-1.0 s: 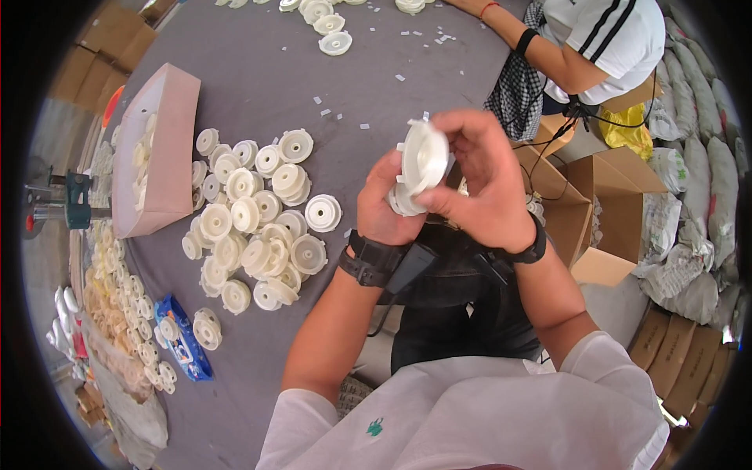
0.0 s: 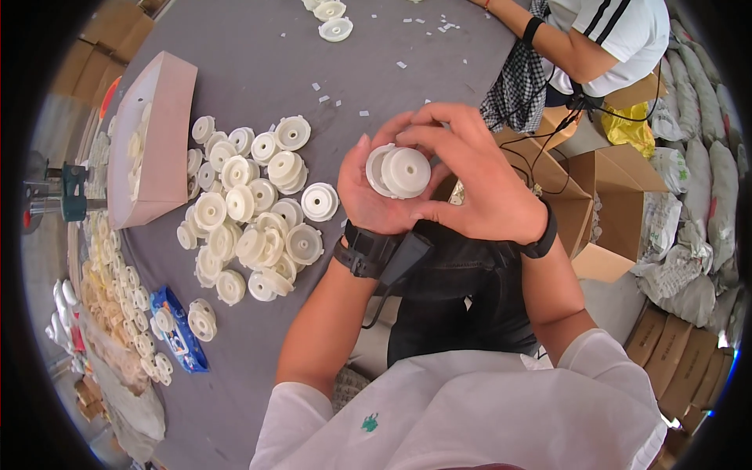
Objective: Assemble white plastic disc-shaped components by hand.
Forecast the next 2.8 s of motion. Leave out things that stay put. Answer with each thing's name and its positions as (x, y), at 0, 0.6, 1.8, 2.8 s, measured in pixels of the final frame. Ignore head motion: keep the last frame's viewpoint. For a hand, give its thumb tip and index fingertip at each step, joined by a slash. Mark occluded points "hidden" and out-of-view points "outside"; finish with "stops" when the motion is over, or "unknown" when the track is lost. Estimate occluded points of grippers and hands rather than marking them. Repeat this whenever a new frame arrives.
thick white plastic spool disc: (405, 173) (419, 149) (435, 133) hidden
thin white plastic cover disc: (378, 170) (393, 174) (394, 171) (405, 162)
right hand: (426, 197)/(412, 145) (419, 184)/(424, 131) (452, 166)/(438, 95) (423, 179)/(403, 144)

